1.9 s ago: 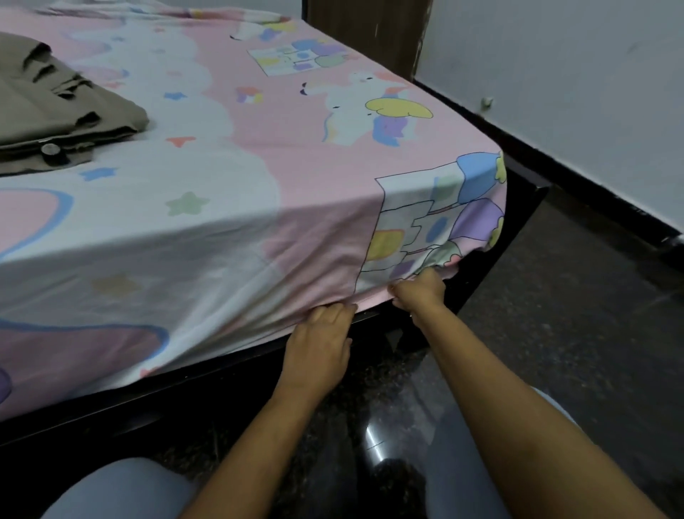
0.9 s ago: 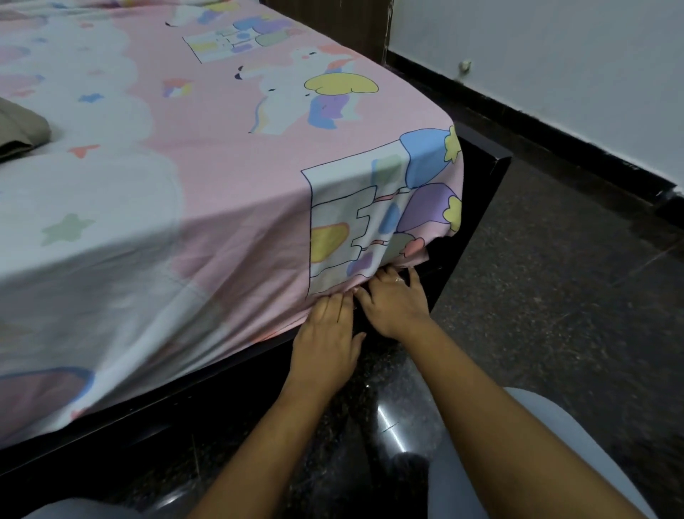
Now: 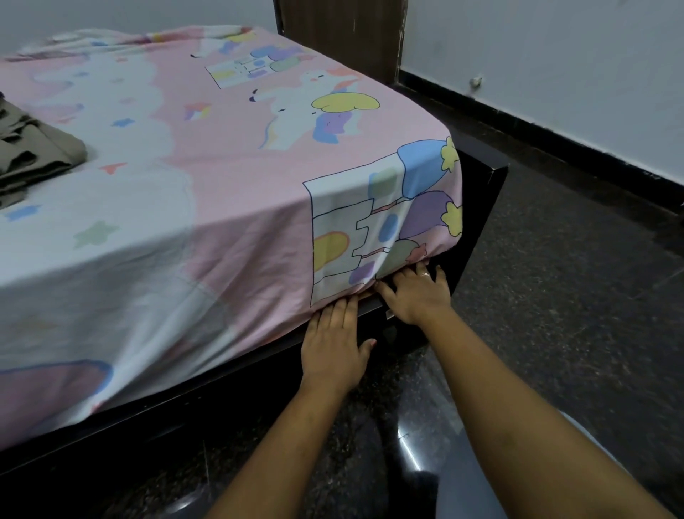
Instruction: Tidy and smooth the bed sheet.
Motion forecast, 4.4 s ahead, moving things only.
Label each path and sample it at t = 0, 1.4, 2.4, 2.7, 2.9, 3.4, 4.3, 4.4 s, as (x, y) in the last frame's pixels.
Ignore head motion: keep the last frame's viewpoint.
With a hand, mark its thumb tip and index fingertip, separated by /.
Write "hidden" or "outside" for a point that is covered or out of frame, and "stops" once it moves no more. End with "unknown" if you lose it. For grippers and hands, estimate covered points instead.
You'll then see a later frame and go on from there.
pink unicorn-print bed sheet: (203, 193) (57, 233) (66, 239) (102, 224) (116, 221) (127, 219) (136, 220) (138, 222)
left hand: (374, 330)/(351, 286) (131, 438)/(104, 397) (158, 385)/(143, 419) (144, 401)/(136, 433) (176, 406)/(156, 411) (265, 363)/(253, 357) (245, 350)/(242, 344) (250, 348)/(245, 343)
right hand: (376, 279)/(389, 264) (193, 438)/(182, 397) (188, 385)/(182, 375) (253, 348)/(259, 347) (302, 324)/(325, 317) (272, 316)/(279, 320) (295, 305)/(301, 315) (299, 304)/(302, 312)

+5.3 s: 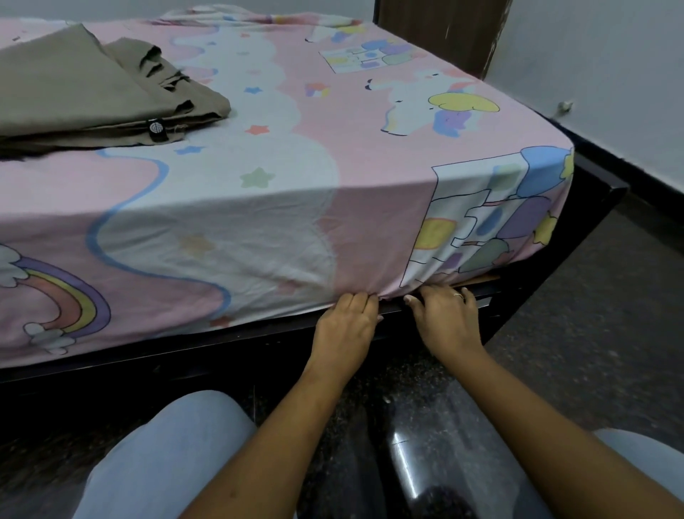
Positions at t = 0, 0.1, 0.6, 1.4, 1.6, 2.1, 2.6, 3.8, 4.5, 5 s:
pink unicorn-print bed sheet: (267, 177) (268, 178) (269, 181) (262, 183) (254, 184) (255, 183) (259, 185) (259, 185) (251, 180) (268, 166)
left hand: (377, 318)/(370, 305) (379, 324)/(372, 305) (365, 332)/(372, 303) (357, 341)/(351, 313) (340, 342)/(328, 316) (343, 341)/(333, 307) (360, 346)/(346, 304) (362, 355)/(362, 298) (282, 147)/(283, 144) (293, 125)/(285, 108)
right hand: (411, 299)/(421, 300) (410, 294)/(425, 293) (418, 279)/(464, 288) (452, 281)/(458, 288) (453, 280)/(458, 284) (371, 306)/(385, 306) (355, 306)/(378, 304) (434, 282)/(440, 290) (276, 122)/(272, 116) (331, 119)/(328, 109)

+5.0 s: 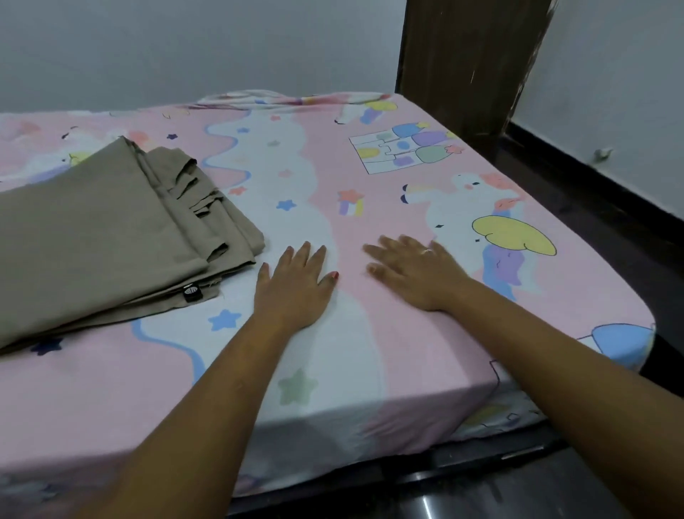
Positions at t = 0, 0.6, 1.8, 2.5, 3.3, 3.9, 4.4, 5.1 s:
pink unicorn-print bed sheet: (299, 278) (230, 254) (230, 254) (230, 254) (230, 254) (288, 214) (282, 165) (308, 164)
left hand: (331, 269)/(321, 241) (679, 302)/(516, 256) outside/(589, 17) (514, 36)/(479, 59) (399, 130)/(379, 143) (362, 103)/(364, 129) (367, 75)/(349, 95) (371, 99)/(352, 100)
right hand: (370, 265)/(365, 243) outside outside outside (408, 116)/(385, 124) (341, 96)/(327, 98) (349, 99)/(353, 106) (355, 121)/(355, 127)

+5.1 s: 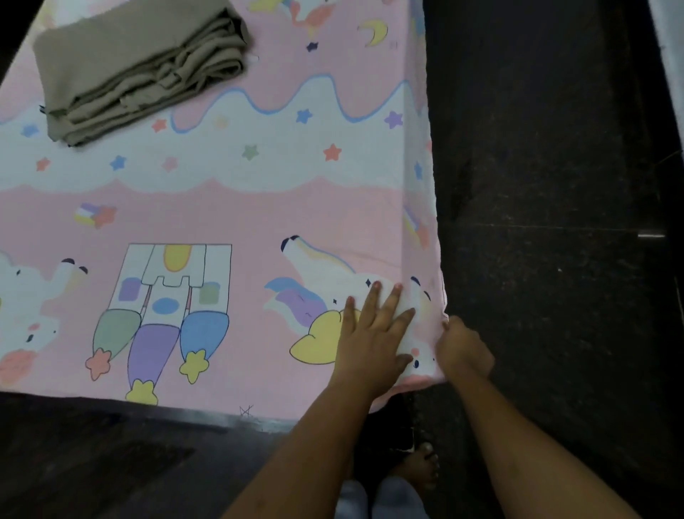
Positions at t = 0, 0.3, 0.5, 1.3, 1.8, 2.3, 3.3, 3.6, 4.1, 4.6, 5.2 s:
pink unicorn-print bed sheet: (224, 198) (235, 233) (237, 246) (219, 254) (218, 262) (185, 234) (204, 118) (257, 56) (257, 88) (249, 149) (261, 196)
left hand: (413, 347)/(413, 299) (422, 354)/(418, 316) (420, 366)/(421, 325) (365, 411)/(357, 377) (378, 411)/(362, 396) (291, 305)/(286, 279) (293, 238)/(282, 234) (348, 146)/(324, 142) (354, 146)/(325, 145) (414, 296)/(385, 291) (396, 396)/(394, 389)
right hand: (450, 327)/(452, 329) (424, 323)/(431, 325) (403, 318)/(411, 318) (414, 325)/(402, 331) (412, 346)/(421, 342) (393, 235)/(399, 207) (327, 226)/(319, 209) (395, 137)/(396, 119) unknown

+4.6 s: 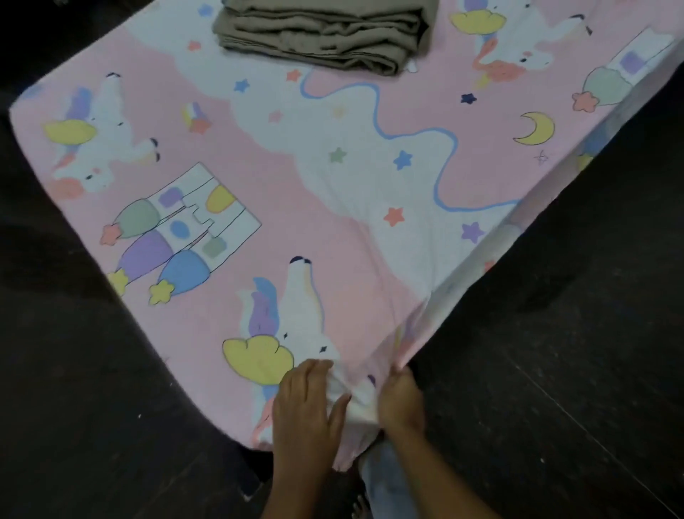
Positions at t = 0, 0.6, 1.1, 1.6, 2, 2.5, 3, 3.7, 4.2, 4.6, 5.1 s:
pink unicorn-print bed sheet: (310, 171) (276, 225) (305, 216) (318, 207) (373, 186) (393, 166) (403, 71) (451, 71) (479, 50) (514, 36) (524, 29)
left hand: (345, 396)/(331, 367) (271, 450)/(270, 445) (276, 435)/(276, 452) (321, 432)/(317, 409) (434, 298)/(428, 305) (477, 270)/(470, 274) (493, 257)/(488, 271) (561, 135)/(545, 108) (589, 100)/(574, 70) (628, 73)/(599, 54) (636, 70)/(621, 39)
right hand: (381, 368)/(387, 370) (429, 360)/(405, 360) (423, 368)/(423, 371) (425, 366)/(430, 374) (519, 223)/(493, 238) (541, 228)/(542, 229) (577, 179)/(560, 199) (618, 146)/(608, 155) (626, 105)/(578, 121) (665, 117)/(654, 128) (674, 64)/(622, 88)

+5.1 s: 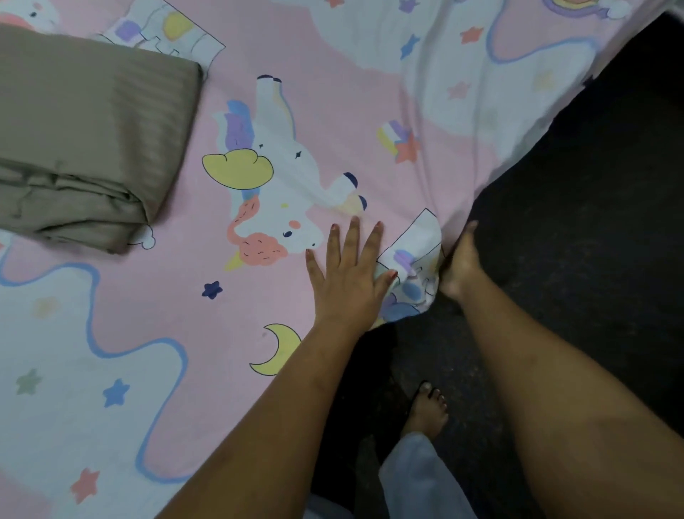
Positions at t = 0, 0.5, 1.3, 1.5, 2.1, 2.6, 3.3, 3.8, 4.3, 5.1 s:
pink unicorn-print bed sheet: (240, 219) (251, 213) (234, 229) (225, 229) (152, 275) (106, 373) (96, 411) (98, 394) (33, 460) hidden
left hand: (391, 265)/(376, 220) (397, 262)/(384, 217) (392, 283)/(360, 229) (370, 338)/(356, 281) (214, 450)/(210, 428) outside outside outside outside unknown
right hand: (468, 218)/(427, 228) (521, 222)/(517, 225) (457, 279)/(452, 277) (466, 272)/(461, 277) (317, 361)/(297, 367) (260, 443)/(261, 423) (254, 480)/(253, 475) (252, 472)/(261, 462) outside unknown

